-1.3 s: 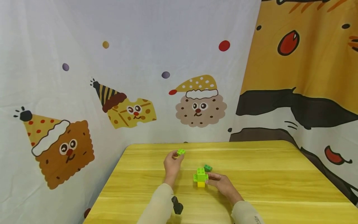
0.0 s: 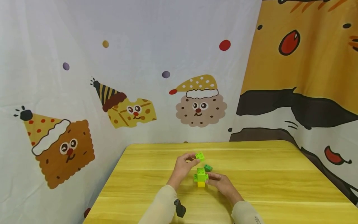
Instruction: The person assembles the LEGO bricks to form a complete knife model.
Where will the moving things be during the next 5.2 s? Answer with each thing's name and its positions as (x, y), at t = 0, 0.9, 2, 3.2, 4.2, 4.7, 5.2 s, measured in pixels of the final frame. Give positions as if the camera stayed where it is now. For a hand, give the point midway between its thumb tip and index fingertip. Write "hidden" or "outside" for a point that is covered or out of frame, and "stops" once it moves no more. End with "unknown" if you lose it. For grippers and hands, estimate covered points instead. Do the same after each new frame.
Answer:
small lime green brick: (200, 156) (201, 167) stops
left hand: (200, 158) (201, 167) (201, 169) (202, 169) (202, 168) (196, 171) (197, 177)

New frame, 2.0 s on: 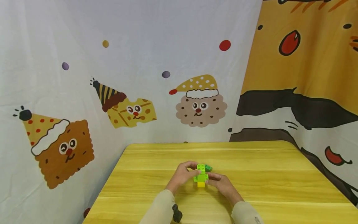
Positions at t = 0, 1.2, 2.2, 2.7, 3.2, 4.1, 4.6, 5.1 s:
left hand: (201, 169) (202, 169) (202, 169) (196, 171) (197, 177) stops
right hand: (206, 179) (206, 179) (205, 178) (206, 178) (206, 178) (211, 173) (215, 164) (212, 166)

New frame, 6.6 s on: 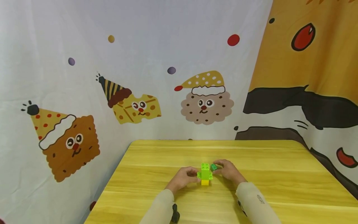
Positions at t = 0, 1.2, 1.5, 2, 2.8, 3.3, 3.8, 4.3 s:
dark green sloped brick: (214, 167) (216, 157) (212, 156) (205, 160) stops
right hand: (214, 168) (216, 159) (211, 158) (204, 163) stops

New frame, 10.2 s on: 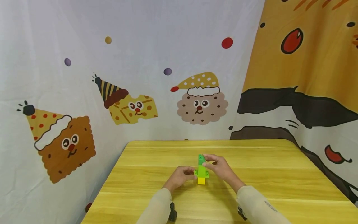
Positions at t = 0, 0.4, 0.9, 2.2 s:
left hand: (198, 174) (197, 172) (196, 167) (199, 171)
right hand: (203, 160) (202, 158) (203, 157) (203, 168)

